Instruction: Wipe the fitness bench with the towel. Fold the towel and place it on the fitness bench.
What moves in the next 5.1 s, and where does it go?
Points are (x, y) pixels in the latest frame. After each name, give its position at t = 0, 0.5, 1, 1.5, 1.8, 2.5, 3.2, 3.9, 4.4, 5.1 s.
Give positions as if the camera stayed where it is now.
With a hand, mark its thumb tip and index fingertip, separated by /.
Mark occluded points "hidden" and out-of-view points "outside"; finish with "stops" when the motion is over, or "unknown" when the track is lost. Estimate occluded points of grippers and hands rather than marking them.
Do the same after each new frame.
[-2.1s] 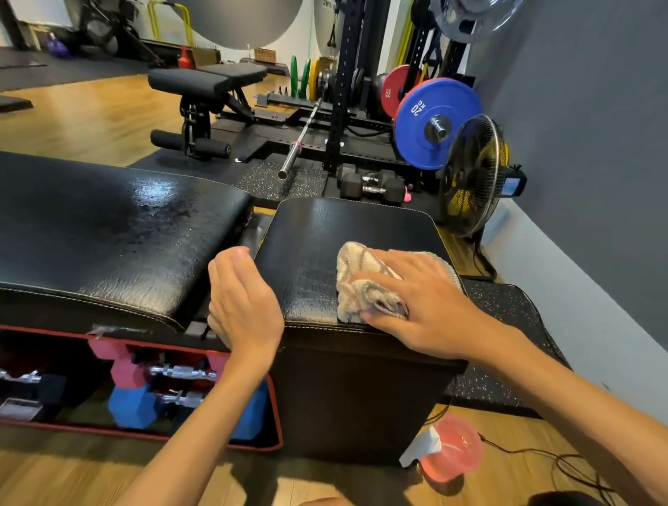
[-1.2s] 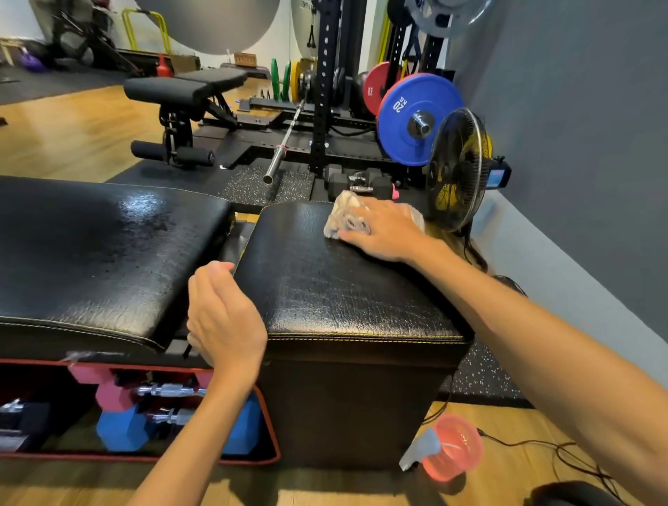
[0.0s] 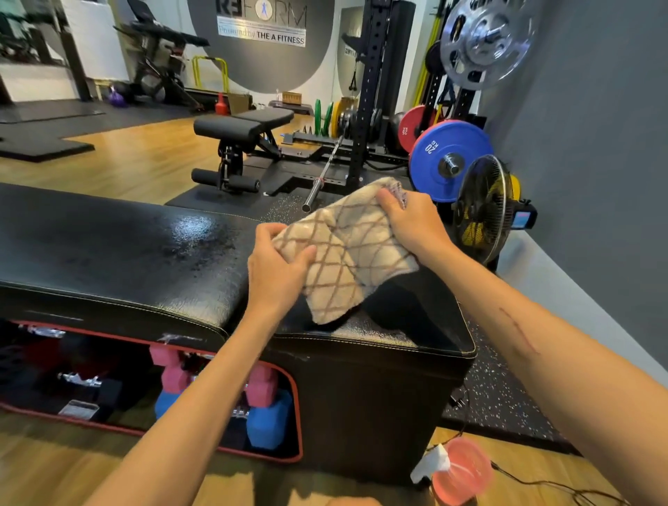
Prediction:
beige diamond-patterned towel: (347, 248) (346, 288) (345, 284) (362, 282) (364, 270) (345, 211) (360, 274) (342, 283) (345, 288) (345, 301)
left hand: (313, 244)/(290, 232) (305, 269)/(291, 245) (304, 296)/(311, 293) (308, 272)/(311, 253) (326, 246)/(319, 242) (251, 182)/(250, 193) (271, 268)/(284, 268) (246, 290)/(255, 311) (311, 318)/(309, 306) (350, 282)/(331, 262)
right hand: (381, 188)/(389, 219) (390, 261)/(403, 241) (383, 296)/(378, 298) (415, 263)/(416, 271) (385, 253)/(392, 242) (438, 148)/(421, 144) (434, 273)/(417, 269) (453, 261)/(436, 276) (369, 271)/(375, 279) (365, 293)/(392, 265)

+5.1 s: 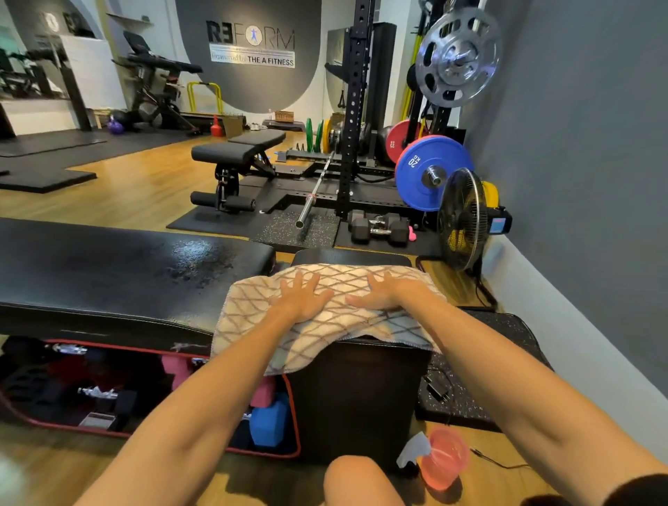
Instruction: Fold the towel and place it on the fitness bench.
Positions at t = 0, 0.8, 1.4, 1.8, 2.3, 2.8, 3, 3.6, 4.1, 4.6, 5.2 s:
beige diamond-patterned towel: (329, 308) (332, 287) (332, 316) (333, 298) (336, 283) (326, 310) (326, 313) (353, 310) (347, 283) (323, 292) (345, 310)
left hand: (332, 291)/(316, 275) (337, 263)/(323, 251) (337, 288)/(323, 270) (341, 271)/(327, 257) (342, 256)/(330, 244) (323, 279)/(309, 269) (321, 282)/(311, 269) (366, 278)/(360, 264) (348, 257)/(344, 247) (306, 269)/(299, 255) (341, 277)/(334, 261)
right hand: (343, 300)/(369, 274) (347, 266)/(363, 254) (349, 294)/(366, 276) (348, 275)/(365, 260) (350, 259)/(358, 249) (331, 283)/(339, 267) (333, 285)/(339, 269) (380, 284)/(387, 271) (358, 260)/(371, 250) (315, 266)/(326, 253) (353, 283)/(365, 267)

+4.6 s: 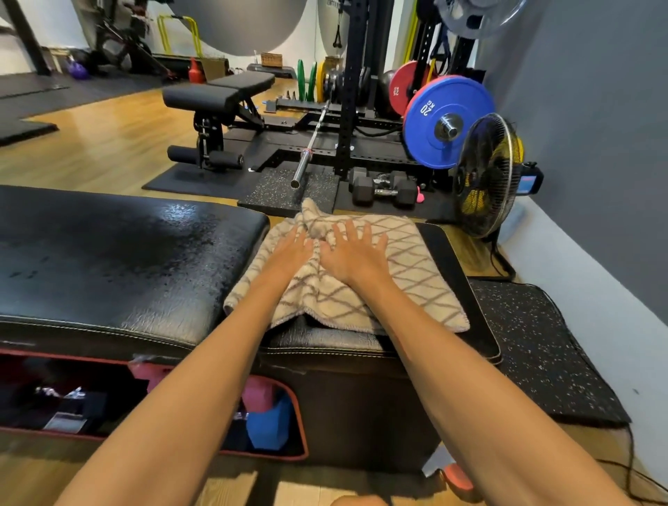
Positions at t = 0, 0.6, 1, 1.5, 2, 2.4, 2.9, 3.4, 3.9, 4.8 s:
beige diamond-patterned towel: (334, 273) (365, 299) (371, 263) (349, 287) (342, 304) (354, 299) (344, 245) (378, 144) (360, 234) (356, 172)
left hand: (311, 244)/(302, 225) (361, 256)/(350, 234) (376, 227)/(367, 210) (330, 248)/(316, 229) (284, 232)/(280, 247) (293, 242)/(315, 243) (255, 162)/(273, 141) (275, 53)/(269, 66) (272, 220)/(273, 206) (219, 85)/(219, 103)
right hand: (324, 240)/(337, 222) (378, 264)/(391, 242) (390, 233)/(405, 219) (347, 254)/(359, 228) (350, 291)/(343, 282) (324, 343)/(368, 335) (436, 218)/(442, 212) (503, 56)/(495, 66) (448, 231)/(442, 221) (443, 155)/(451, 145)

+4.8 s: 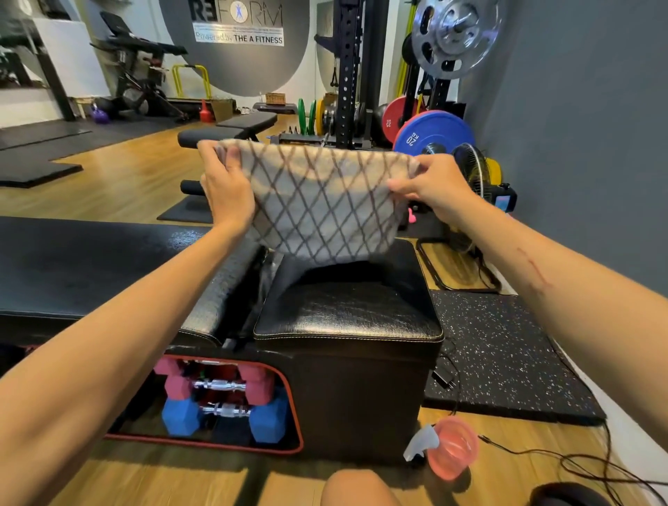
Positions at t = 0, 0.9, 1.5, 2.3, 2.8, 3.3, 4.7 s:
beige diamond-patterned towel: (324, 200) (335, 280) (336, 279) (341, 278) (335, 280) (340, 277) (342, 271)
left hand: (225, 147)/(226, 158) (284, 271)/(266, 281) (287, 264)/(274, 279) (286, 282)/(277, 294) (287, 298)/(263, 292) (285, 315)/(305, 301) (279, 198)/(266, 209)
right hand: (388, 186)/(395, 178) (391, 268)/(402, 267) (389, 274)/(410, 269) (408, 259)/(423, 254) (395, 286)/(398, 263) (405, 296)/(386, 292) (387, 194)/(409, 204)

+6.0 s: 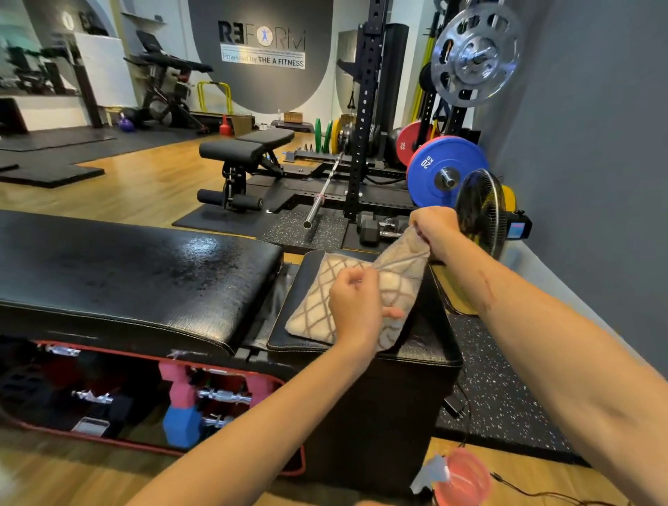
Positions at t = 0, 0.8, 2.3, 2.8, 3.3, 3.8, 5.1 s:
beige diamond-patterned towel: (371, 292) (341, 304) (356, 290) (364, 268) (363, 283) (355, 282) (217, 243)
left hand: (373, 270)/(377, 280) (289, 319)/(289, 328) (343, 337)/(330, 304) (340, 245)/(326, 251) (361, 250)/(350, 238) (349, 251)/(340, 260) (195, 226)/(223, 221)
right hand: (412, 225)/(416, 222) (327, 267)/(335, 258) (393, 280)/(393, 290) (400, 235)/(399, 246) (367, 253)/(374, 252) (361, 251)/(366, 259) (183, 241)/(196, 200)

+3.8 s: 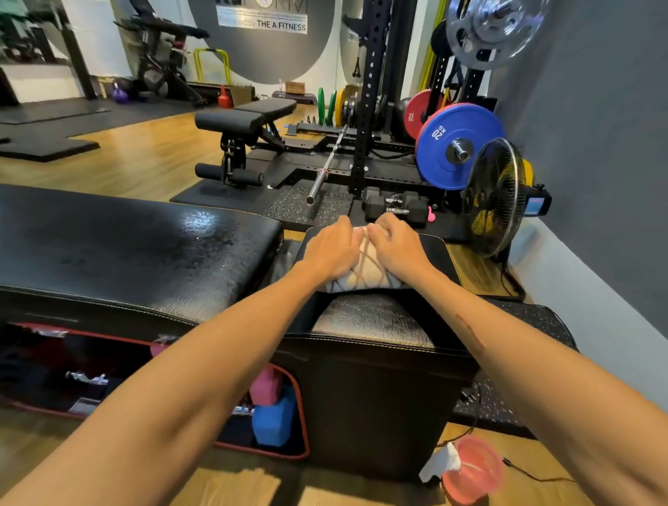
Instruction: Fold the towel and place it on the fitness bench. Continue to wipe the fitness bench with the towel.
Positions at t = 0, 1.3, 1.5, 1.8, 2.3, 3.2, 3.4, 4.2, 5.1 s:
beige diamond-patterned towel: (363, 261) (204, 214) (198, 222) (226, 235) (223, 219) (220, 238) (208, 226) (200, 228) (228, 233)
left hand: (357, 226)/(346, 236) (178, 195)/(210, 189) (149, 197)/(192, 203) (101, 263)/(112, 250) (111, 252)/(126, 225) (125, 253)/(126, 229) (119, 250)/(121, 231) (107, 243)/(97, 212) (102, 243)/(102, 221)
right hand: (370, 226)/(375, 235) (161, 211)/(177, 163) (175, 222)/(178, 167) (192, 247)/(209, 209) (184, 215)/(218, 207) (186, 230)/(223, 217) (169, 222)/(200, 207) (154, 221)/(197, 211) (192, 213)/(230, 219)

